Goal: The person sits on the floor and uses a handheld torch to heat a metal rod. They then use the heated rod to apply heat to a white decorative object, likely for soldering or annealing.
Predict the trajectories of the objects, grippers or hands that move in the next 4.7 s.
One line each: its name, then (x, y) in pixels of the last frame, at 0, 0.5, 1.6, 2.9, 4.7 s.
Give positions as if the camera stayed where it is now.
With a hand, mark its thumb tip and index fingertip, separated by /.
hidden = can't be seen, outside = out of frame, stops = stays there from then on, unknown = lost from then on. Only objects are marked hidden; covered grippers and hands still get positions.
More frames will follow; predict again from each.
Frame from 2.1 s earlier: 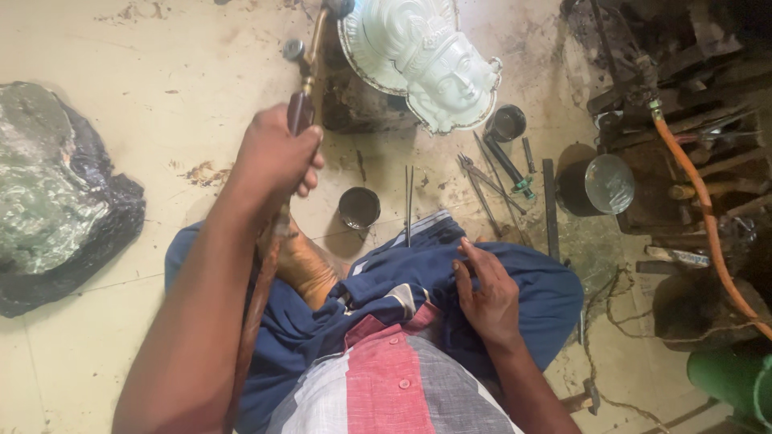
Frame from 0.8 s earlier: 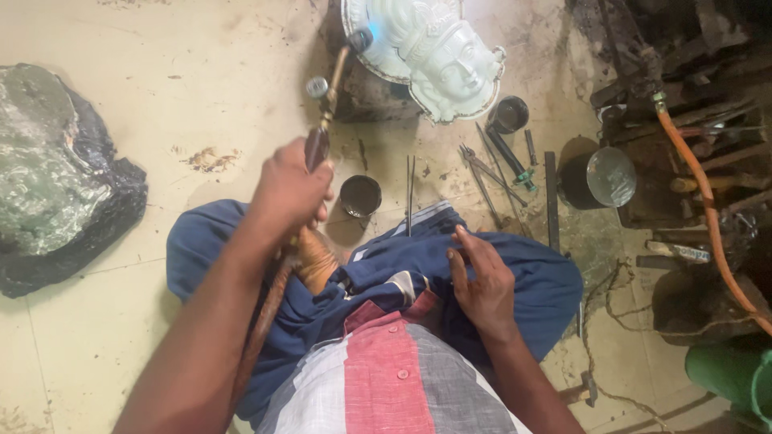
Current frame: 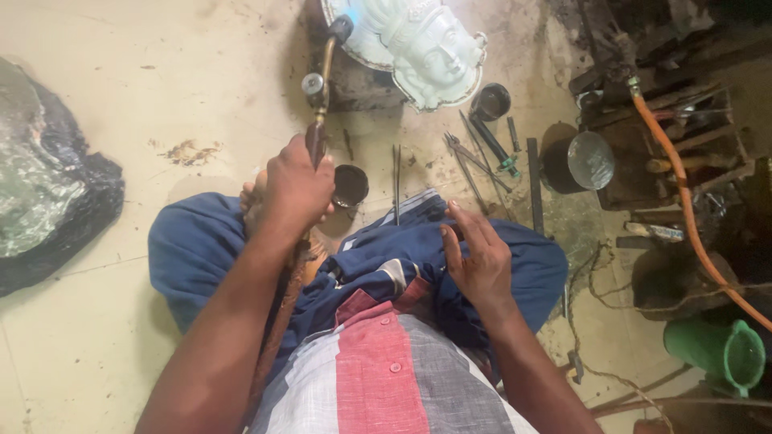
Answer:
gas torch with brass neck and hose: (317, 130) (391, 163) (314, 105) (409, 176) (29, 259)
long metal tongs: (470, 165) (470, 165) (470, 165) hidden (482, 149)
left hand: (329, 159)/(319, 161) (390, 194)/(376, 175) (327, 134)/(319, 130) (392, 218)/(385, 202) (67, 274)/(22, 275)
right hand: (445, 226)/(451, 201) (443, 231)/(450, 206) (440, 234)/(446, 209) (403, 141)/(435, 146) (483, 170)/(495, 172)

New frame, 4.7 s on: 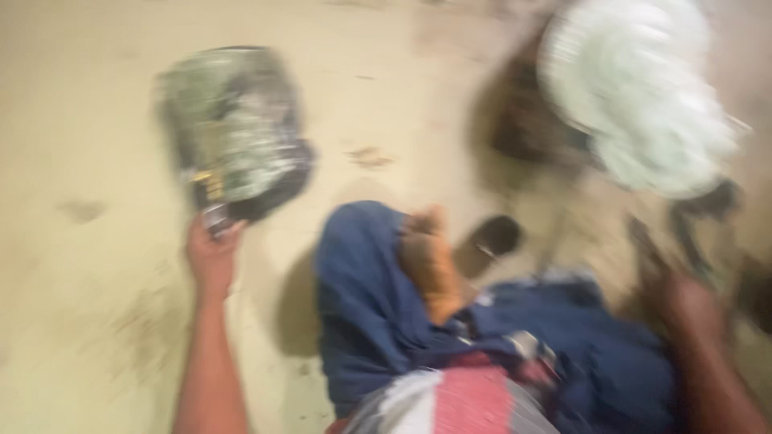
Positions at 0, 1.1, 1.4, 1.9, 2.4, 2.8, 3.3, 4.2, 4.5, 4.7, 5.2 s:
gas torch with brass neck and hose: (215, 207) hidden hidden hidden hidden hidden hidden (225, 221) stops
white deity face mask: (639, 96) (639, 96) (639, 96) (639, 96) (639, 96) (639, 96) (631, 104) (617, 128) (655, 139) (697, 145) (761, 164)
long metal tongs: (649, 251) (746, 307) (759, 299) (702, 245) (687, 234) (692, 227) (696, 217) (625, 272) (648, 284) (679, 289) (714, 317)
small dark metal cup: (497, 236) (497, 236) (497, 236) (497, 236) (497, 236) (497, 236) (497, 236) (497, 236) (491, 234) (509, 239) (599, 249)
left hand: (234, 228)/(206, 218) (307, 202)/(278, 203) (355, 203)/(326, 199) (399, 204)/(369, 200) (400, 204)/(369, 201) (393, 199)/(364, 200) (388, 203)/(344, 205) (497, 279)/(485, 240) (480, 259)/(489, 207) (495, 240)/(509, 211) (576, 254)/(596, 214)
right hand: (643, 277)/(656, 284) (716, 330)/(731, 318) (728, 325)/(741, 319) (705, 282)/(709, 275) (693, 274)/(693, 265) (691, 263)/(689, 252) (706, 252)/(721, 223) (614, 329)/(604, 287) (631, 337)/(625, 298) (657, 345)/(651, 307) (693, 373)/(690, 328)

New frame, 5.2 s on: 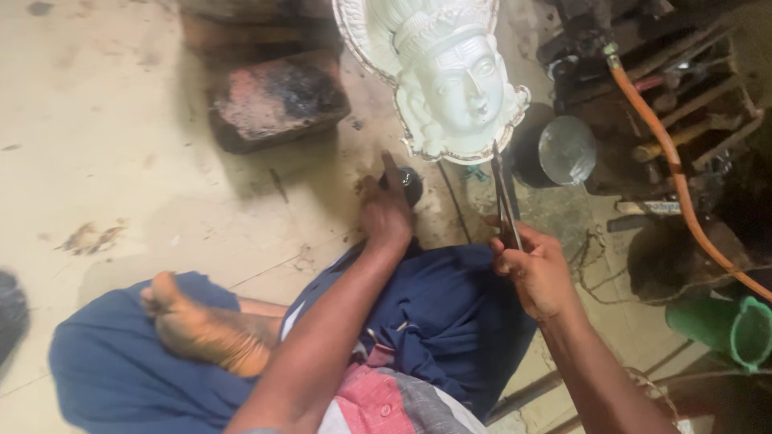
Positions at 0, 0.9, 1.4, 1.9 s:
white deity face mask: (434, 63) (466, 42) outside outside
long metal tongs: (504, 199) (513, 191) (425, 123) (44, 75)
small dark metal cup: (403, 186) (404, 170) (404, 158) hidden
left hand: (394, 198)/(385, 154) (431, 199)/(403, 138) outside (164, 400)/outside
right hand: (503, 263)/(490, 222) (503, 247)/(493, 216) (436, 182)/(425, 158) (139, 152)/(106, 120)

